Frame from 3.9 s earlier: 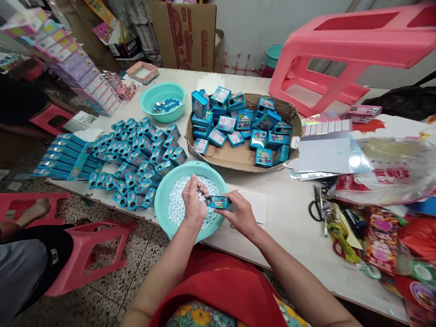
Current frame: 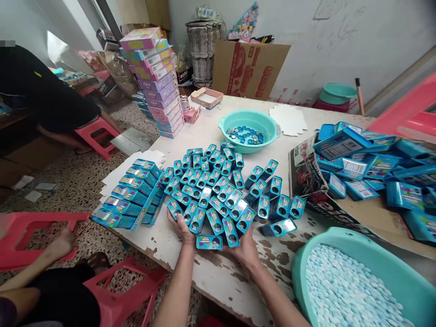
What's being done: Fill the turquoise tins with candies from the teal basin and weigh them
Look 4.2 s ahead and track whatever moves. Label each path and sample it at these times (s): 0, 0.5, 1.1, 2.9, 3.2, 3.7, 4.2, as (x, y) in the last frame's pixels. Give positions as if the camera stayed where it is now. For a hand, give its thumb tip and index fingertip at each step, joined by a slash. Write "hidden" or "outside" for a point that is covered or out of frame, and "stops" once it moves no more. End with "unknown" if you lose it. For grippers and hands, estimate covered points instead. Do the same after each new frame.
turquoise candy tin: (209, 243) (209, 243) (209, 243) (209, 243) (208, 230) (192, 215) (202, 212)
large bunch of turquoise tins: (208, 200) (204, 178) (197, 171) (197, 158) stops
small bunch of turquoise tins: (276, 200) (276, 200) (276, 200) (247, 178) (249, 184) (252, 194) (256, 207)
left hand: (178, 215)/(169, 207) (179, 199)/(166, 197) (179, 194)/(168, 190) (259, 158)/(261, 152) (214, 239)/(219, 222) (196, 218)/(196, 201) (219, 233)/(218, 211)

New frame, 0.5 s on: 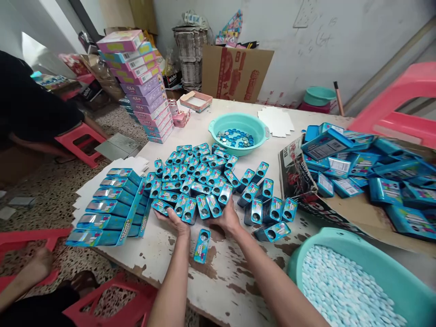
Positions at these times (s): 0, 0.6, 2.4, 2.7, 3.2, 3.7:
turquoise candy tin: (202, 245) (202, 245) (202, 245) (202, 240) (183, 225) (193, 222)
large bunch of turquoise tins: (194, 186) (187, 178) (187, 165) stops
small bunch of turquoise tins: (267, 204) (267, 204) (239, 183) (241, 190) (244, 201) (248, 215)
left hand: (169, 210)/(154, 208) (168, 204)/(157, 200) (249, 162)/(251, 156) (207, 251)/(211, 232) (188, 229)/(186, 211) (212, 245)/(209, 223)

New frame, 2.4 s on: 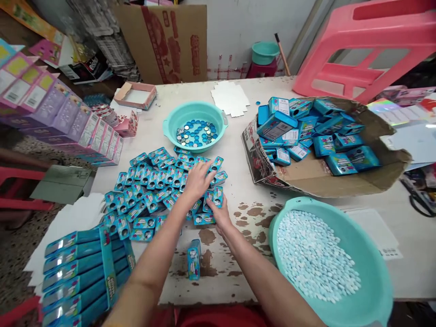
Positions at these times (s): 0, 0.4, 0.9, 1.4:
turquoise candy tin: (194, 260) (196, 254) (174, 251) (178, 253)
small bunch of turquoise tins: (210, 198) (213, 207) (218, 222) (224, 242)
left hand: (213, 175)/(213, 165) (201, 271)/(199, 253) (177, 260)/(168, 247) (202, 272)/(190, 265)

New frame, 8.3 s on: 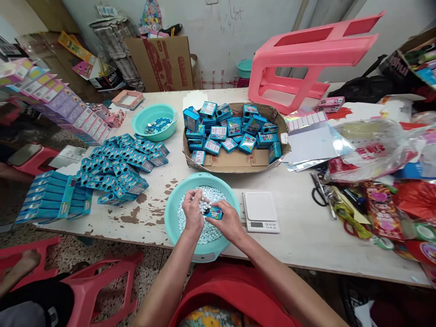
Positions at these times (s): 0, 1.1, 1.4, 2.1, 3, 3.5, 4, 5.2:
turquoise candy tin: (213, 213) (229, 213) (223, 204) (210, 216) (210, 215) (211, 213) (243, 206) (263, 200)
left hand: (202, 190)/(201, 194) (222, 200)/(220, 197) (218, 224)/(214, 220) (195, 195)/(196, 199) (191, 189)/(195, 196) (193, 187)/(199, 196) (200, 195)/(200, 191) (227, 204)/(225, 199)
right hand: (207, 218)/(210, 207) (221, 217)/(224, 205) (218, 207)/(221, 198) (206, 220)/(206, 211) (204, 216)/(205, 207) (207, 216)/(207, 207) (240, 205)/(243, 197) (243, 206)/(245, 195)

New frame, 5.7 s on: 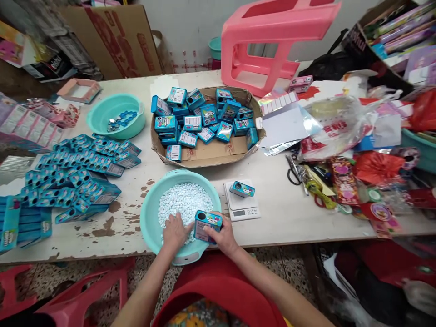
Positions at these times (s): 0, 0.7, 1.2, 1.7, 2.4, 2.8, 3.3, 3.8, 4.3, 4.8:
turquoise candy tin: (208, 226) (194, 216) (189, 221) (189, 217) (189, 215) (189, 219) (192, 216) (201, 210) (193, 216) (189, 217)
left hand: (189, 221)/(180, 214) (175, 206)/(174, 209) (164, 199)/(170, 201) (165, 195)/(169, 200) (168, 194)/(175, 200) (171, 195)/(176, 200) (163, 194)/(169, 194) (203, 233)/(203, 226) (174, 205)/(174, 208) (164, 197)/(169, 203)
right hand: (204, 228)/(207, 217) (192, 221)/(192, 210) (188, 225)/(185, 215) (186, 221)/(184, 210) (186, 222)/(185, 209) (186, 223)/(184, 211) (191, 223)/(192, 211) (198, 216)/(200, 205) (191, 221)/(191, 211) (187, 222)/(186, 212)

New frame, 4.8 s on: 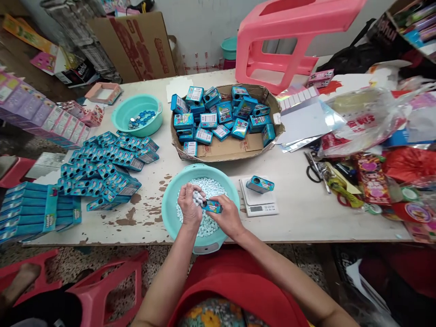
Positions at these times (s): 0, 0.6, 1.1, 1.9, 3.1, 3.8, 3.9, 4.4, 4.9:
turquoise candy tin: (211, 206) (212, 204) (239, 210) (320, 205) (311, 205) (317, 207) (319, 207) stops
right hand: (209, 211)/(209, 201) (212, 209)/(212, 199) (236, 218)/(240, 205) (316, 205)/(322, 201) (309, 204)/(316, 199) (316, 206)/(321, 202) (318, 205)/(324, 202) stops

